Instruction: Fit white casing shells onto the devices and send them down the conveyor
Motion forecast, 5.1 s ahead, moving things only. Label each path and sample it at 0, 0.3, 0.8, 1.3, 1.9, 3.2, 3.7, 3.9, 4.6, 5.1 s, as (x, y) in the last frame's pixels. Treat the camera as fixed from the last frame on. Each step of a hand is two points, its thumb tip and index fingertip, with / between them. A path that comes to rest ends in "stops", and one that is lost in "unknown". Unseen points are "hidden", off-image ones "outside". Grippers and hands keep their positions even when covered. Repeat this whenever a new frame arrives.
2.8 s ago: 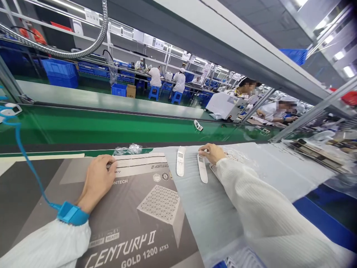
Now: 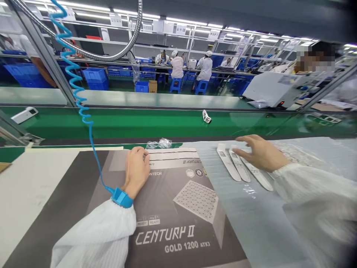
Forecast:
white thermometer body with circuit board: (206, 117) (206, 117) (206, 117) (206, 117) (206, 117) (173, 146) (169, 155) (167, 153) (154, 148) (156, 152)
small clear protective film: hidden hidden hidden hidden hidden (172, 134) (170, 153) (168, 151) (158, 145) hidden
left hand: (147, 155)/(149, 156) (148, 156)/(150, 158) (147, 157)/(148, 154) (147, 157)/(149, 155) (165, 160)/(162, 142) (152, 143)/(151, 137) (168, 164)/(171, 157) (166, 162)/(169, 155) (154, 156)/(155, 151) (166, 163)/(162, 149)
right hand: (233, 149)/(235, 141) (171, 157)/(169, 157) (170, 158)/(168, 158) (169, 159)/(168, 159) (169, 160)/(166, 160) (181, 127)/(181, 132) (175, 149)/(174, 145) (174, 148)/(175, 147) (161, 145)/(164, 151) (183, 149)/(185, 145)

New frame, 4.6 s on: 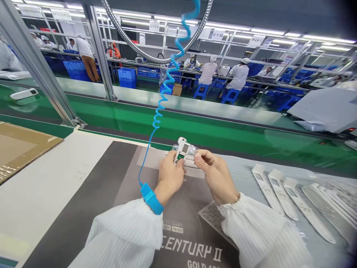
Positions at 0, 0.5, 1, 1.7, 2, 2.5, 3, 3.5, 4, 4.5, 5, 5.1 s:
white thermometer body with circuit board: (181, 152) (187, 156) (194, 160) (199, 154) (201, 154) (205, 155) (216, 169) (208, 164) (218, 163) (206, 164) (160, 125) (159, 120)
white casing shell: (267, 189) (267, 189) (272, 188) (218, 156) (218, 155) (225, 157) (230, 172) (226, 165) (228, 166) (215, 162) (162, 124) (161, 118)
left hand: (182, 160)/(183, 156) (206, 173)/(197, 156) (202, 162)/(197, 163) (194, 163)/(193, 152) (197, 165)/(192, 155) (197, 164)/(196, 157) (212, 180)/(198, 178) (209, 171)/(207, 158) (201, 175)/(199, 164) (189, 154)/(195, 173) (151, 125)/(152, 125) (150, 121)/(151, 120)
right hand: (196, 151)/(197, 158) (214, 160)/(215, 156) (262, 168)/(262, 163) (199, 159)/(193, 152) (203, 160)/(197, 149) (204, 160)/(199, 151) (218, 153)/(210, 160) (204, 158)/(199, 159) (219, 155)/(217, 156) (214, 153)/(200, 150) (199, 163)/(198, 153) (199, 162)/(198, 153)

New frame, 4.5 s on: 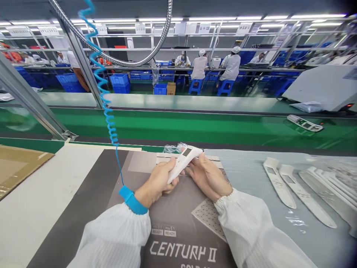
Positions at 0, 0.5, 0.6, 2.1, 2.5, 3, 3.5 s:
white thermometer body with circuit board: (184, 165) (147, 129) (146, 123) (121, 127) stops
white casing shell: (183, 163) (148, 127) (147, 121) (121, 126) stops
stack of white casing shells: (332, 193) (332, 193) (332, 193) (349, 197) (348, 201) (267, 174) (338, 192)
left hand: (176, 155)/(184, 173) (139, 129)/(142, 128) (139, 125)/(141, 124) (166, 157)/(163, 151) stops
right hand: (200, 151)/(188, 148) (188, 162)/(188, 151) (188, 161)/(188, 151) (328, 192)/(346, 192) (327, 194)/(352, 205) (252, 170)/(269, 171) (320, 186)/(340, 183)

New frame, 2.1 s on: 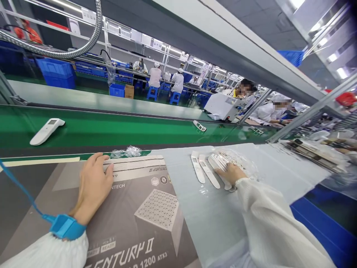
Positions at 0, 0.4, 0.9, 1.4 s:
stack of white casing shells: (223, 168) (222, 171) (188, 163) (219, 167)
right hand: (218, 167)/(224, 166) (217, 169)/(225, 173) (183, 161)/(192, 160) (215, 165)/(222, 161)

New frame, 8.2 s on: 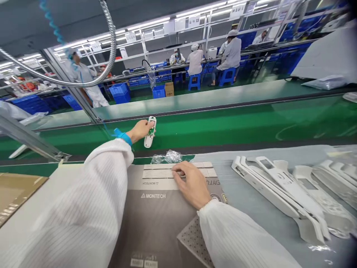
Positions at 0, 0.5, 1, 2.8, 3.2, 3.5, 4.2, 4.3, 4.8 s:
white thermometer body with circuit board: (150, 132) (148, 183) (126, 175) (105, 192) (117, 180) (130, 194) (134, 204) (119, 215) (129, 209)
white casing shell: hidden hidden hidden (81, 244) (75, 227) (65, 241) hidden hidden (84, 243)
left hand: (155, 123)/(155, 129) (160, 185)/(165, 169) (145, 171)/(147, 165) (153, 182)/(156, 166) (149, 170)/(157, 165) (163, 185)/(166, 169) (176, 192)/(168, 176) (173, 190)/(168, 170) (174, 194)/(169, 176)
right hand: (176, 172)/(173, 174) (175, 169)/(174, 165) (173, 170)/(172, 177) (171, 174)/(175, 157) (165, 176)/(165, 163) (163, 183)/(164, 167) (179, 163)/(170, 171) (174, 168)/(164, 174) (185, 163)/(180, 169)

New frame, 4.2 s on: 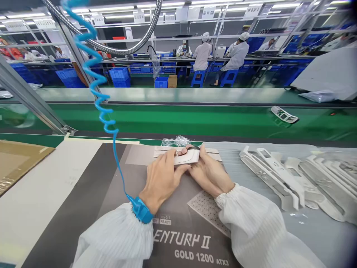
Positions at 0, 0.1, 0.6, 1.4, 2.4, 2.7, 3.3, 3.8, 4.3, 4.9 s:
white thermometer body with circuit board: (186, 155) (181, 158) (183, 156) (137, 118) (120, 121) stops
white casing shell: (186, 158) (181, 161) (182, 160) (136, 117) (119, 120) stops
left hand: (191, 167)/(181, 155) (190, 164)/(184, 149) (188, 168)/(183, 154) (134, 115)/(130, 114) (159, 150)/(154, 139) (162, 149)/(156, 138) (154, 151)/(157, 142) (152, 154)/(160, 145) stops
right hand: (197, 142)/(188, 149) (193, 145)/(182, 150) (202, 143)/(197, 147) (196, 147)/(191, 145) (225, 140)/(193, 134) (221, 141)/(195, 134) (185, 159)/(189, 149) (186, 156)/(190, 150) stops

